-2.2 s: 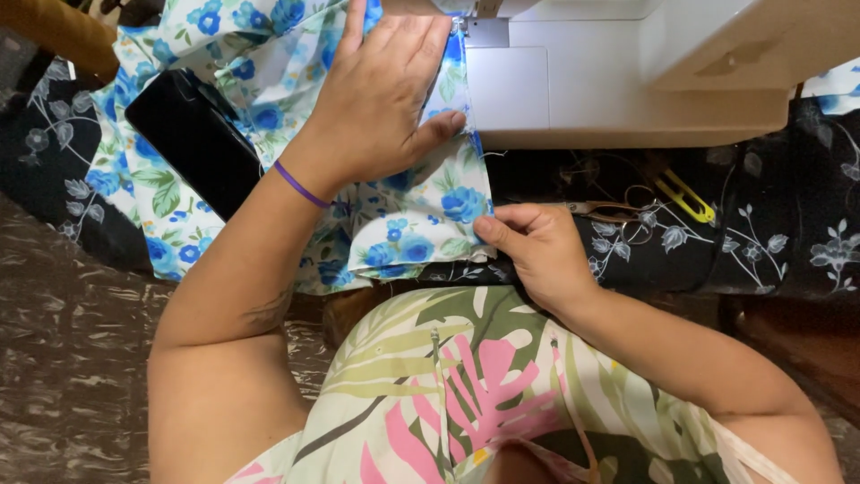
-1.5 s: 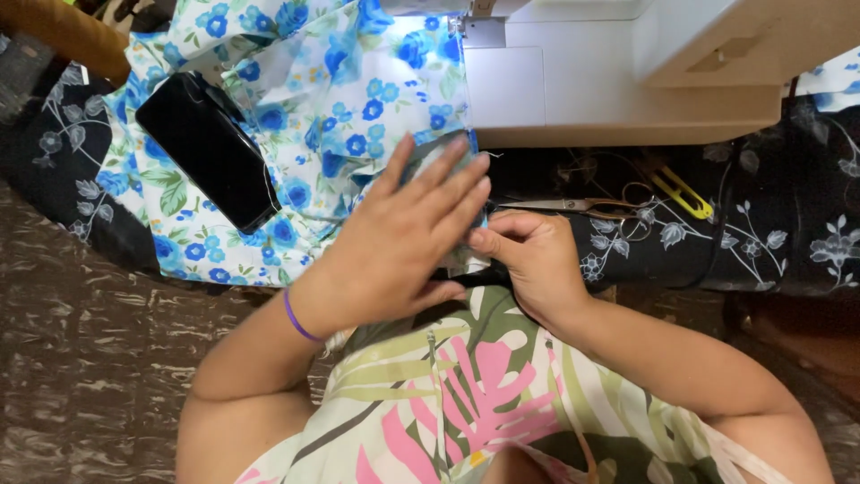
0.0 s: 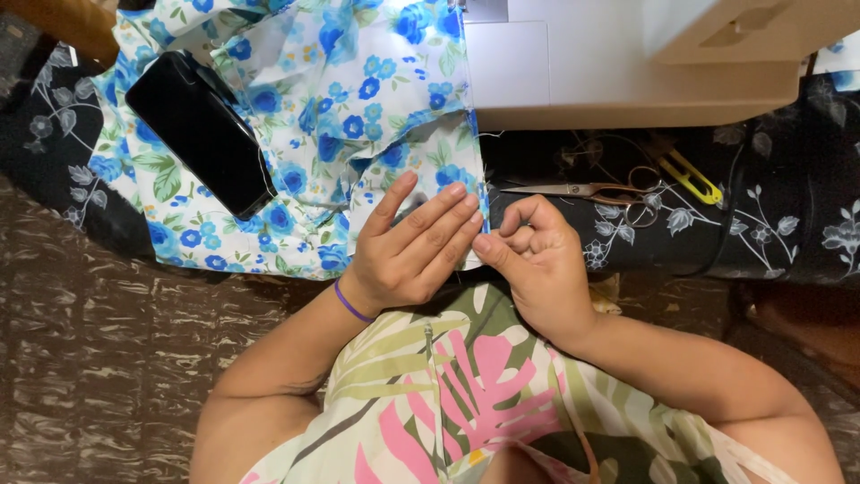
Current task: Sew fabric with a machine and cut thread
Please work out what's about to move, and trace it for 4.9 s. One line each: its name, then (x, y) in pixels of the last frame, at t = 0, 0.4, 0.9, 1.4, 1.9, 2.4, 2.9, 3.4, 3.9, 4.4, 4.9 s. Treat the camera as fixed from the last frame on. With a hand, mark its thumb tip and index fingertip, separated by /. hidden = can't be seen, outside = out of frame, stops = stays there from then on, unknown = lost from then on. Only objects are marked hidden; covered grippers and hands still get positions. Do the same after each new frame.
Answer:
blue floral fabric: (349, 101) (340, 109) (326, 114) (321, 103) (323, 93) (324, 97) (327, 101) (324, 101) (321, 93) (318, 87) (323, 82)
left hand: (469, 239)/(490, 219) (462, 241)/(486, 218) (466, 257)/(474, 244) (458, 98)/(448, 82) (455, 121)/(455, 70) (437, 133)/(463, 108) (439, 134)/(463, 107) (436, 125)/(460, 104) (448, 129)/(463, 94) (480, 88)/(463, 32) (483, 85)/(481, 16)
right hand: (483, 239)/(502, 233) (485, 210)/(485, 195) (476, 234)/(464, 220) (477, 230)/(479, 228) (477, 230)/(479, 228) (476, 229)/(479, 228) (477, 226)/(480, 226) (477, 223)/(479, 223) (484, 215)/(486, 216) (489, 210)/(491, 214) (493, 207)/(490, 205)

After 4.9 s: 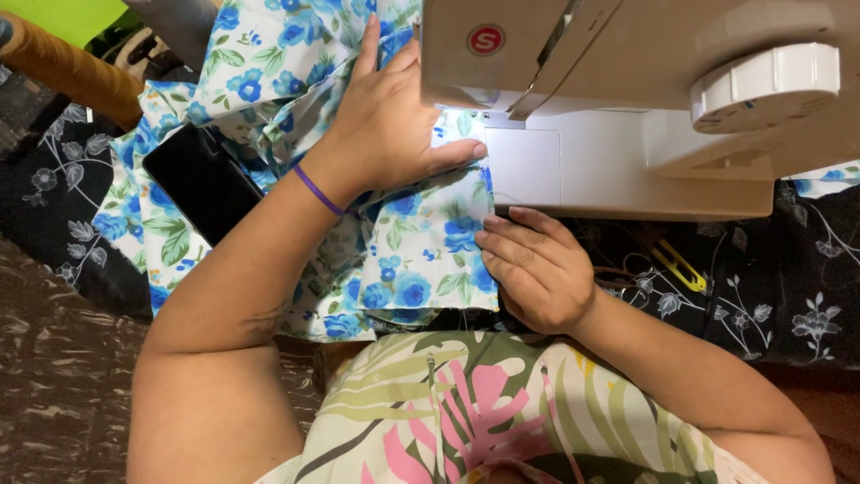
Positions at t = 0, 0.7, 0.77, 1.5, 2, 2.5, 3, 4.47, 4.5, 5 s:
blue floral fabric: (336, 138) (334, 137) (332, 138) (332, 136) (330, 133) (329, 126) (326, 120) (321, 110) (321, 110) (338, 125)
left hand: (484, 149)/(484, 87) (485, 141)/(479, 54) (485, 141)/(480, 51) (445, 182)/(469, 147) (445, 178)/(468, 138) (441, 165)/(466, 130) (441, 151)/(463, 123) (441, 116)/(415, 116) (442, 118)/(419, 112) (461, 216)/(472, 197)
right hand: (493, 267)/(489, 263) (492, 262)/(485, 254) (490, 262)/(484, 254) (493, 251)/(485, 245) (495, 241)/(483, 232) (493, 229)/(485, 225) (484, 217)/(479, 212) (479, 212)/(480, 180) (479, 213)/(479, 180) (478, 217)/(482, 173)

